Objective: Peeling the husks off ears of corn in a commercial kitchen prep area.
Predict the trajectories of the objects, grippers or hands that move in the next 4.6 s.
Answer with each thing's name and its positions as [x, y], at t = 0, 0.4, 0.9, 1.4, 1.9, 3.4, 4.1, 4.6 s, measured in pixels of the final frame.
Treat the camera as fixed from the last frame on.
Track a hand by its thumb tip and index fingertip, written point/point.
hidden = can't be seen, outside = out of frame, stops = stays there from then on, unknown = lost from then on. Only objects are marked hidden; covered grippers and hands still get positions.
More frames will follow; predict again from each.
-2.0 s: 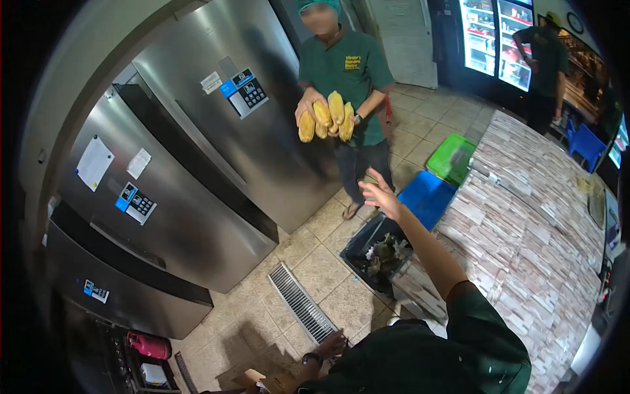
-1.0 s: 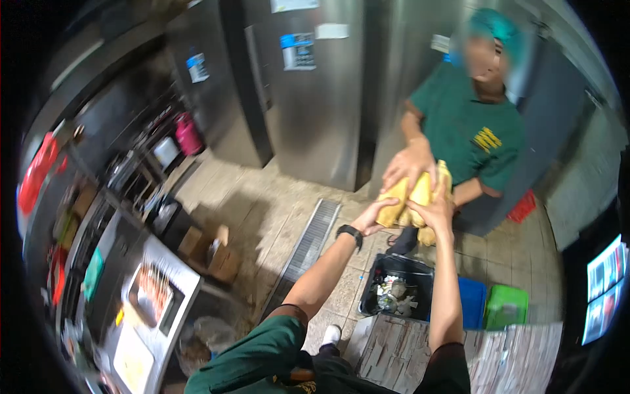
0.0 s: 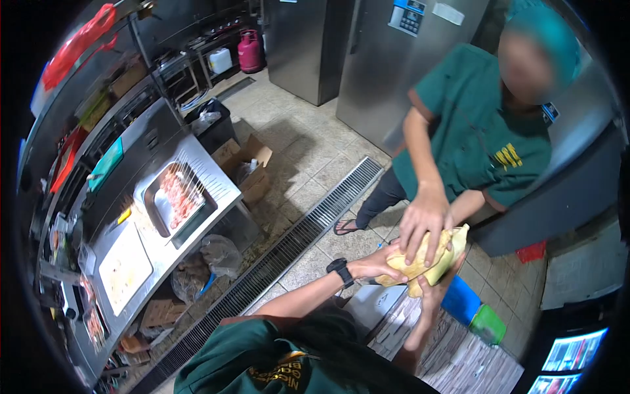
ear of corn with dry tan husk: [418, 257] [385, 286] [219, 310] [146, 321] [126, 302] [145, 310] [213, 343] [190, 332]
ear of corn with bright green husk: [443, 260] [385, 244] [192, 280] [132, 304] [116, 287] [132, 310] [196, 336] [176, 332]
ear of corn with yellowish husk: [432, 286] [398, 306] [232, 305] [152, 306] [135, 272] [127, 261] stops
ear of corn with pale beige husk: hidden [417, 252] [216, 271] [140, 288] [131, 276] [129, 248] stops
left hand: [407, 282]/[419, 254] [355, 323]/[377, 278] [224, 346]/[210, 299] [168, 334]/[156, 308] [133, 309]/[136, 302] [113, 317]/[115, 299] [132, 321]/[129, 310] [107, 340]/[103, 335]
right hand: [419, 274]/[464, 255] [379, 304]/[392, 272] [243, 328]/[250, 271] [152, 325]/[148, 280] [131, 275]/[138, 264] [139, 301]/[135, 299] [209, 335]/[188, 327] [190, 324]/[178, 321]

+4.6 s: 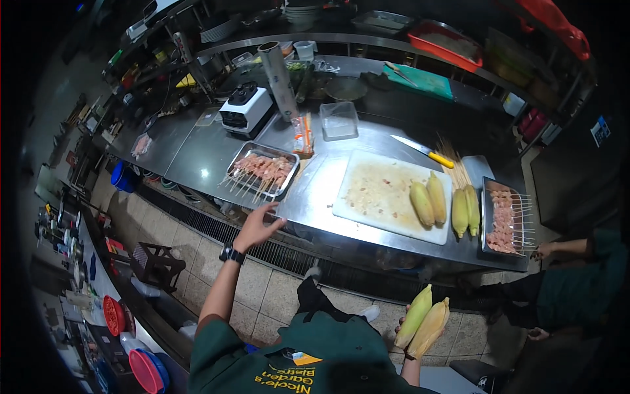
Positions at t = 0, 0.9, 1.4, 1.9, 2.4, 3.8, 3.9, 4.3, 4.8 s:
ear of corn with dry tan husk: [429, 329] [348, 342] [336, 352] [376, 368] [425, 365] [470, 266] [477, 273] [473, 389] outside
ear of corn with bright green husk: [414, 316] [340, 319] [337, 333] [383, 356] [449, 372] [450, 202] stops
left hand: [285, 221]/[277, 204] [265, 176]/[265, 172] [282, 168]/[281, 159] [372, 231]/[377, 216] [443, 359]/[445, 353] [477, 250]/[480, 250] [483, 264]/[489, 257] [462, 379]/[476, 382] outside
right hand: [447, 327]/[418, 305] [365, 352]/[354, 319] [351, 364]/[350, 331] [391, 378]/[384, 348] [414, 368]/[458, 367] [442, 272]/[448, 267] [452, 279]/[456, 275] [468, 389]/[466, 382] outside

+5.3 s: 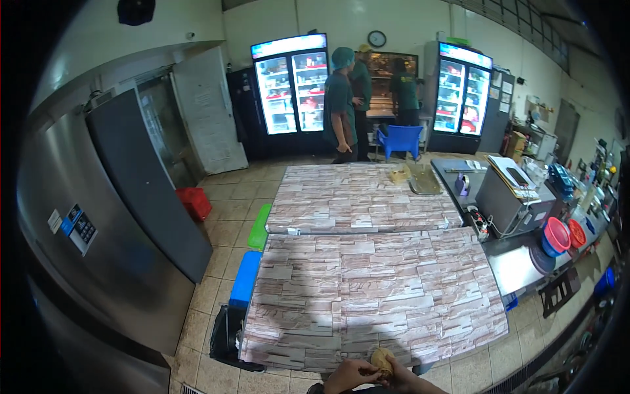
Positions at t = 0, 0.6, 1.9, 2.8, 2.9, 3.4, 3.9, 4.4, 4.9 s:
ear of corn with dry tan husk: [382, 362] [384, 349] [409, 335] [440, 330] [432, 333] [419, 337] [421, 328] [452, 326] [427, 323]
left hand: [379, 371]/[376, 368] [379, 342]/[376, 342] [406, 327]/[408, 329] [407, 329]/[402, 335] [412, 333]/[410, 326] [418, 327]/[418, 323] [411, 310]/[412, 314] [404, 312]/[397, 325] [428, 326]/[432, 309]
right hand: [389, 352]/[374, 366] [395, 360]/[392, 360] [412, 329]/[418, 320] [461, 314]/[451, 315] [446, 315]/[442, 316] [431, 322]/[439, 311] [418, 330]/[432, 321] [468, 319]/[459, 318] [418, 323]/[432, 312]

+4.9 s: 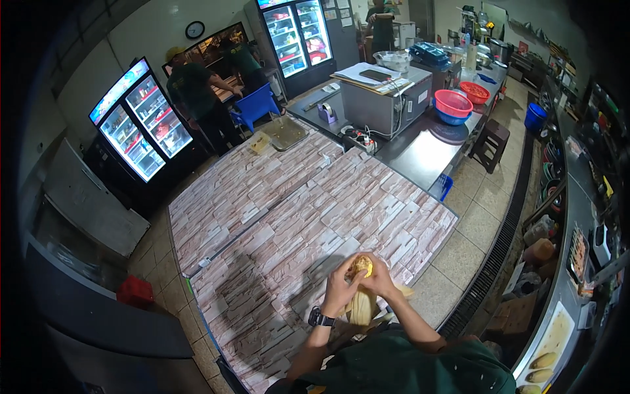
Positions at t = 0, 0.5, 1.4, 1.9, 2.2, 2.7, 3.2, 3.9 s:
ear of corn with dry tan husk: [362, 270] [361, 277] [365, 269] [383, 265] [386, 257] [350, 299] [326, 331] [390, 275]
bunch of dry tan corn husks: hidden hidden hidden [348, 283] [359, 285] [341, 336] [311, 367] outside
left hand: [364, 273]/[357, 255] [352, 271]/[353, 267] [338, 261]/[348, 266] [313, 274]/[318, 282] [349, 284]/[335, 268] [344, 318]/[338, 308] [326, 350]/[322, 343] [235, 380]/[216, 388]
right hand: [353, 276]/[360, 256] [355, 287]/[355, 259] [368, 280]/[375, 257] [400, 250]/[398, 249] [391, 248]/[397, 242] [347, 293]/[357, 270] [329, 337]/[315, 321] [386, 287]/[385, 268]

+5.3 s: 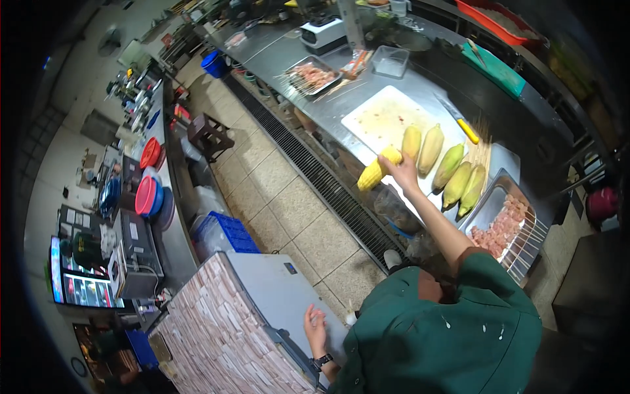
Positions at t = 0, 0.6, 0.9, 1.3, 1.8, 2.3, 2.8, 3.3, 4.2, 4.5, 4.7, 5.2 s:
ear of corn with dry tan husk: [379, 168] [384, 118] stops
ear of corn with yellowish husk: [411, 144] [411, 144] [413, 143] [409, 169] [411, 187] [382, 205] [331, 289] [318, 381] outside outside outside outside
left hand: [318, 314]/[311, 307] [339, 251]/[336, 243] [350, 200]/[347, 185] [395, 192]/[394, 180] [384, 212]/[381, 209] [368, 215]/[368, 221] [317, 287]/[329, 282] [317, 373]/[311, 373] outside outside outside outside
right hand: [379, 158]/[391, 153] [400, 143]/[409, 118] [404, 156]/[415, 131] [413, 167]/[425, 164] [409, 188]/[422, 181] [386, 200]/[379, 203] [336, 285]/[328, 259] [302, 333]/[305, 342] outside outside outside outside/[263, 391]

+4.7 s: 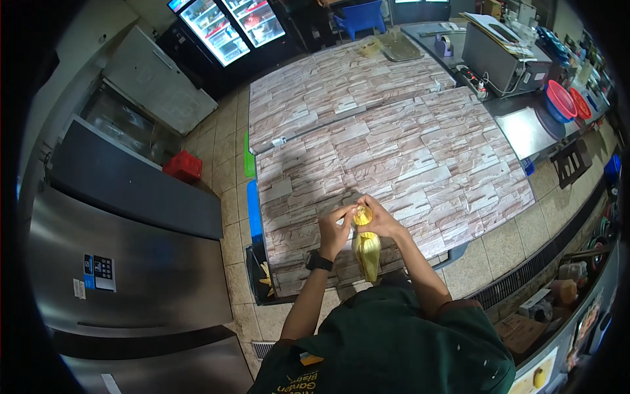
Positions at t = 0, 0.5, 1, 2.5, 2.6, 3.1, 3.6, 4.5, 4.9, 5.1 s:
ear of corn with yellowish husk: [362, 216] [381, 209] [367, 220] [348, 239] [351, 239] [359, 251] [321, 269] [273, 308] [269, 306] [257, 277]
bunch of yellow-green corn husks: hidden hidden hidden hidden hidden [328, 250] [307, 259] [274, 321] [263, 315] [258, 294]
left hand: [355, 211]/[355, 205] [354, 207]/[359, 208] [332, 216]/[342, 221] [334, 229]/[336, 227] [330, 229]/[335, 228] [308, 237]/[314, 235] [277, 244]/[282, 242] [281, 311]/[271, 298] [269, 312]/[266, 302] [261, 300]/[256, 292]
right hand: [358, 230]/[359, 205] [371, 222]/[377, 199] [370, 218]/[371, 212] [341, 248]/[346, 226] [344, 246]/[349, 228] [364, 258]/[364, 241] [317, 280]/[318, 264] [285, 306]/[270, 296] [270, 303]/[253, 299] [264, 276]/[250, 268]

